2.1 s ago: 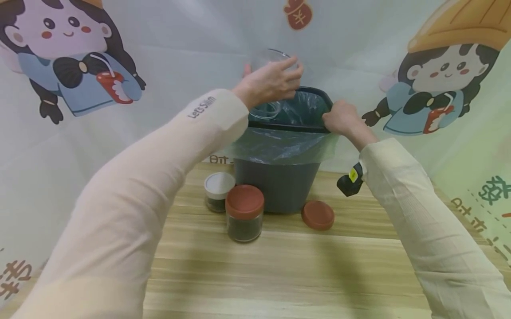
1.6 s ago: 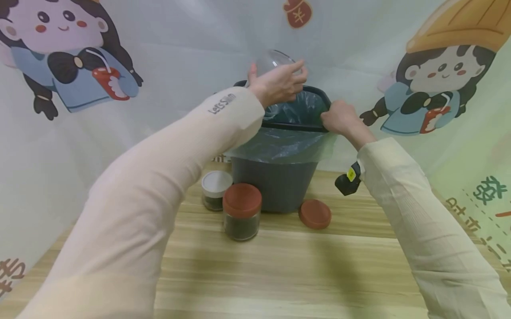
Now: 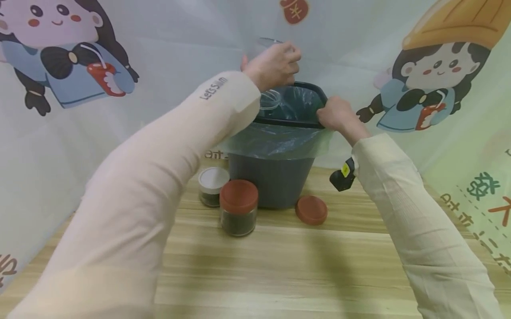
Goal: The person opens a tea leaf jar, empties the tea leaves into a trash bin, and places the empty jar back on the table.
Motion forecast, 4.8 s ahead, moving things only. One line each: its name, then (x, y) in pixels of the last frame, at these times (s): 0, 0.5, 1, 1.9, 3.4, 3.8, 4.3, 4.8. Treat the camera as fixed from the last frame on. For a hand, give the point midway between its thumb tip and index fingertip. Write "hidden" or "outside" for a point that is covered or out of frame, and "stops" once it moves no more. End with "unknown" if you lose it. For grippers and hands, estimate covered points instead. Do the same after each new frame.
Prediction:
empty clear jar: (267, 74) (259, 74) (254, 73) (237, 48) (199, 73) (196, 120) (237, 176) (279, 200)
left hand: (258, 73) (254, 64) (240, 71) (224, 57) (202, 85) (203, 127) (237, 181) (272, 203)

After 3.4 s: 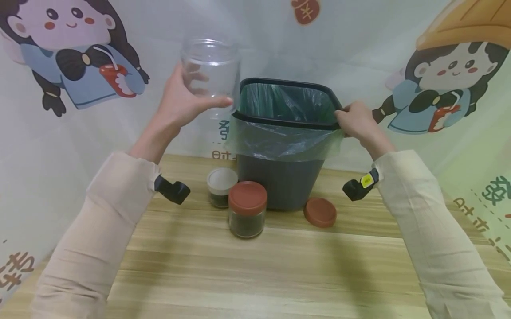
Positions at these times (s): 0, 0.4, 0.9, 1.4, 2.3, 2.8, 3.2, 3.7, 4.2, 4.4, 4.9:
empty clear jar: (211, 74) (207, 121) (247, 178) (289, 202) (303, 221) (302, 217) stops
left hand: (213, 86) (213, 128) (246, 183) (281, 205) (292, 221) (290, 218) (289, 216) (290, 218) (284, 221) (281, 226) (265, 238)
right hand: (326, 118) (326, 121) (326, 122) (326, 121) (328, 122) (326, 122) (328, 121) (328, 122) (327, 121) (325, 120) (338, 134)

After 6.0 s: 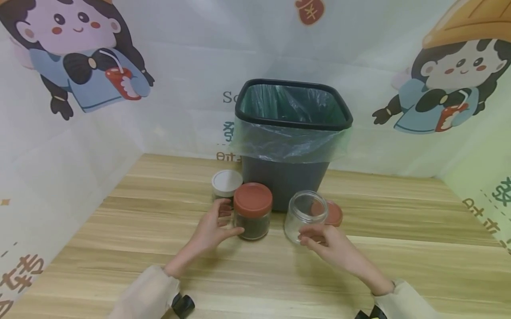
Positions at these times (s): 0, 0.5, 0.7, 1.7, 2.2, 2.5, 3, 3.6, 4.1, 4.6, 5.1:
clear jar of tea leaves: (252, 219) (252, 219) (252, 219) (253, 226) (257, 239) (260, 245) (263, 248) stops
red-brown screw lid: (253, 198) (253, 198) (253, 198) (254, 206) (258, 218) (262, 225) (265, 229) (267, 229) stops
left hand: (233, 210) (241, 208) (243, 207) (246, 214) (254, 224) (259, 231) (262, 234) stops
right hand: (291, 229) (267, 214) (263, 207) (253, 209) (257, 214) (256, 218) (257, 220) (256, 221) (258, 223) stops

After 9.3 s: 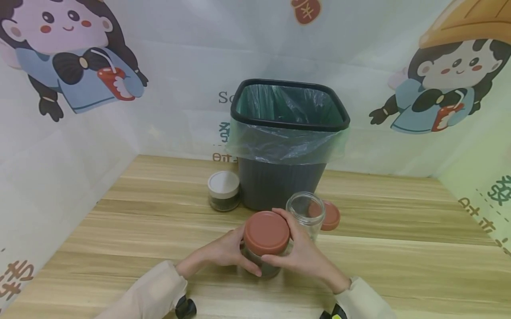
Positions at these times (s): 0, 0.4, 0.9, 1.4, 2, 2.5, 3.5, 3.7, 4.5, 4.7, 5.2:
clear jar of tea leaves: (263, 254) (263, 253) (262, 252) (263, 247) (265, 247) (265, 247) (264, 244) (261, 241) (241, 213) (236, 207) (218, 188)
red-brown screw lid: (267, 232) (267, 231) (271, 226) (302, 243) (330, 252) (332, 250) (334, 240) stops
right hand: (261, 226) (262, 225) (267, 220) (294, 235) (317, 244) (320, 242) (321, 234) (323, 229) (334, 173) (336, 154) (338, 122)

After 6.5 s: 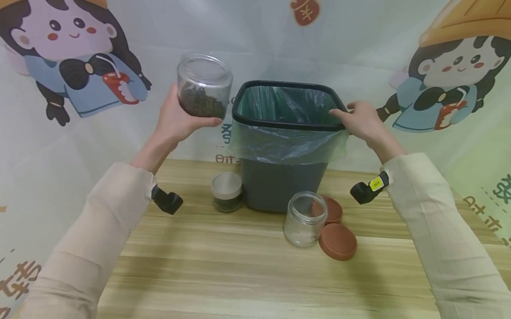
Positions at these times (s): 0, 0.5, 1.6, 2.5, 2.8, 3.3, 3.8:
clear jar of tea leaves: (204, 87) (223, 70) (241, 68) (249, 69) (252, 69) stops
left hand: (205, 103) (214, 87) (230, 77) (230, 68) (232, 65) (234, 63) (239, 62)
right hand: (328, 111) (322, 121) (324, 121) (330, 124) stops

